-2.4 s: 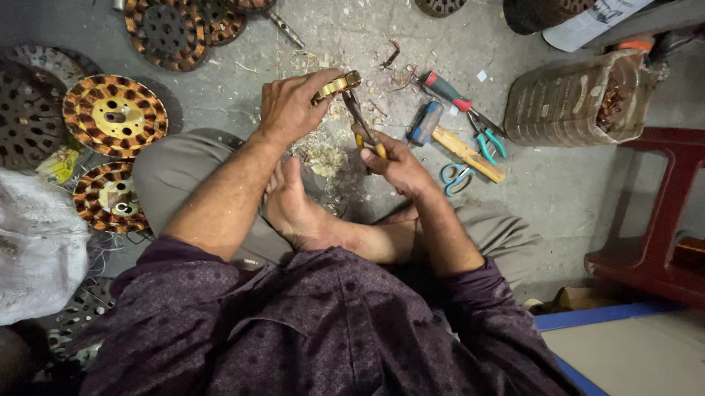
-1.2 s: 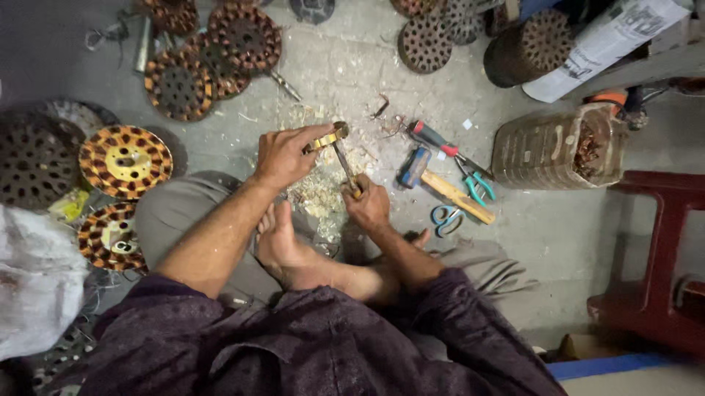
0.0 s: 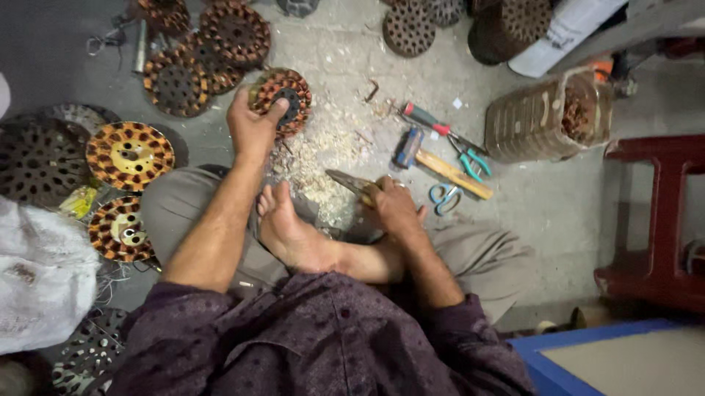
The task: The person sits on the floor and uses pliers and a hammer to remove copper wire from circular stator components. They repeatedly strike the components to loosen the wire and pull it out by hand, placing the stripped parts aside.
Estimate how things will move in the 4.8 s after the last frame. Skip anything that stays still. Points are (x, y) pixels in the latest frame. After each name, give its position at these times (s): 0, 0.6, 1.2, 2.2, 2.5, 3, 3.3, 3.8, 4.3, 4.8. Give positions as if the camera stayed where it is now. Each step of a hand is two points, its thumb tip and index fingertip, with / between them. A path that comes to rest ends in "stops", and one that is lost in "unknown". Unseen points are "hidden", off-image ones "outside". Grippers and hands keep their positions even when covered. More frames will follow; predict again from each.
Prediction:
copper-wound stator with grey center: (282, 102) (293, 106) (310, 105) (319, 120) (321, 123) (330, 130) (332, 118) (315, 116) (322, 119) (325, 124)
yellow-handled pliers: (359, 188) (318, 187) stops
teal-handled needle-nose pliers: (469, 158) (463, 150) (384, 183) (369, 177) (346, 186) (348, 185) (343, 177) (358, 184) (365, 181) (359, 191)
left hand: (288, 100)/(270, 82) (288, 118)/(283, 103) (310, 122)/(303, 102) (320, 131)/(311, 109) (319, 133)/(319, 115) (325, 140)/(323, 115) (314, 128)/(325, 110) (316, 124)/(308, 106) (327, 130)/(316, 110) (329, 136)/(323, 112)
right hand: (360, 211)/(363, 193) (459, 161)/(480, 152) (387, 191)/(391, 195) (368, 185)/(386, 180) (363, 185)/(356, 208) (372, 184)/(368, 210) (366, 181)/(356, 205) (362, 198)/(361, 199) (364, 191)/(375, 194) (371, 189)/(371, 211)

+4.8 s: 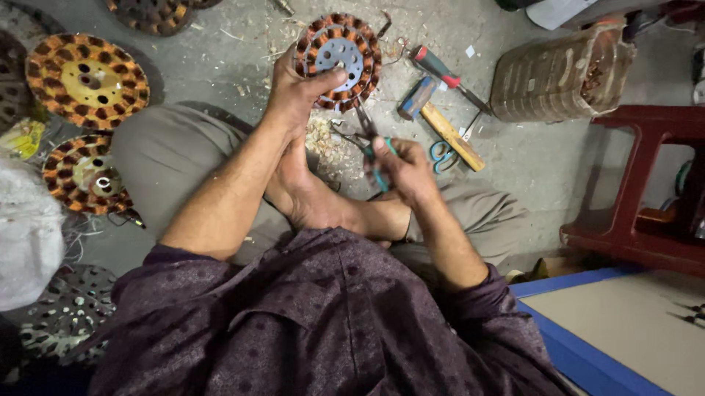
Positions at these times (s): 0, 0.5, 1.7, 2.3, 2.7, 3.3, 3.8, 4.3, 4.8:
copper-wound stator with grey center: (338, 62) (326, 53) (335, 65) (330, 57) (331, 65) (344, 84) (352, 76) (332, 56) (335, 59)
teal-handled needle-nose pliers: (374, 144) (373, 154) (355, 150) (371, 152) (396, 135) (391, 150) (375, 157) (368, 142) (366, 138)
left hand: (343, 77)/(336, 46) (331, 66)/(319, 40) (337, 77)/(328, 44) (332, 67)/(317, 38) (333, 70)/(313, 37) (344, 90)/(343, 61) (329, 67)/(344, 54) (335, 65)/(322, 40) (339, 74)/(327, 49)
right hand: (380, 142)/(377, 166) (385, 163)/(367, 172) (371, 142)/(363, 165) (376, 166)/(360, 170) (390, 148)/(386, 152) (388, 155)/(387, 168) (393, 154)/(378, 176) (374, 144)/(359, 159) (360, 143)/(353, 151)

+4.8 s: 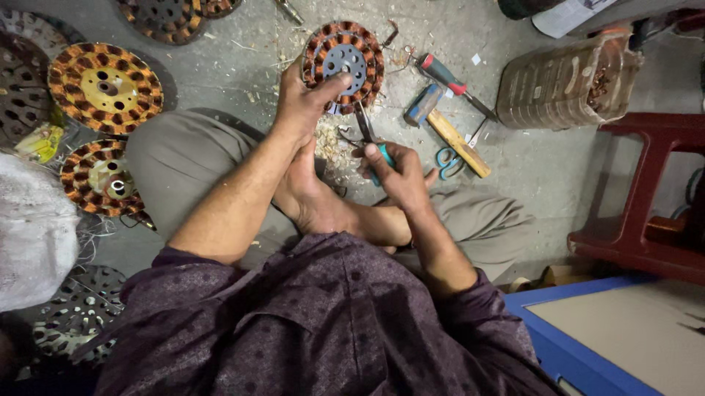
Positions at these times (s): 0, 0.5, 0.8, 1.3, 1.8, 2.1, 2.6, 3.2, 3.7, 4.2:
copper-wound stator with grey center: (343, 67) (350, 70) (344, 65) (343, 66) (343, 67) (337, 65) (343, 70) (336, 60) (339, 63) (335, 54)
teal-handled needle-nose pliers: (372, 144) (372, 156) (373, 164) (374, 154) (372, 146) (370, 143) (377, 127) (359, 155) (358, 149) (348, 153)
left hand: (346, 81)/(335, 58) (346, 85)/(341, 56) (345, 79)/(318, 55) (345, 79)/(335, 54) (344, 79)/(333, 57) (340, 76)/(331, 56) (344, 82)/(336, 57) (336, 75)/(323, 57) (338, 80)/(332, 58) (327, 64)/(322, 45)
right hand: (366, 148)/(359, 157) (392, 145)/(384, 178) (382, 177)/(364, 180) (372, 168)/(363, 170) (362, 158)/(366, 156) (362, 153)/(362, 153) (386, 143)/(366, 145) (385, 150)/(354, 165) (366, 157)/(362, 180) (344, 168)/(337, 165)

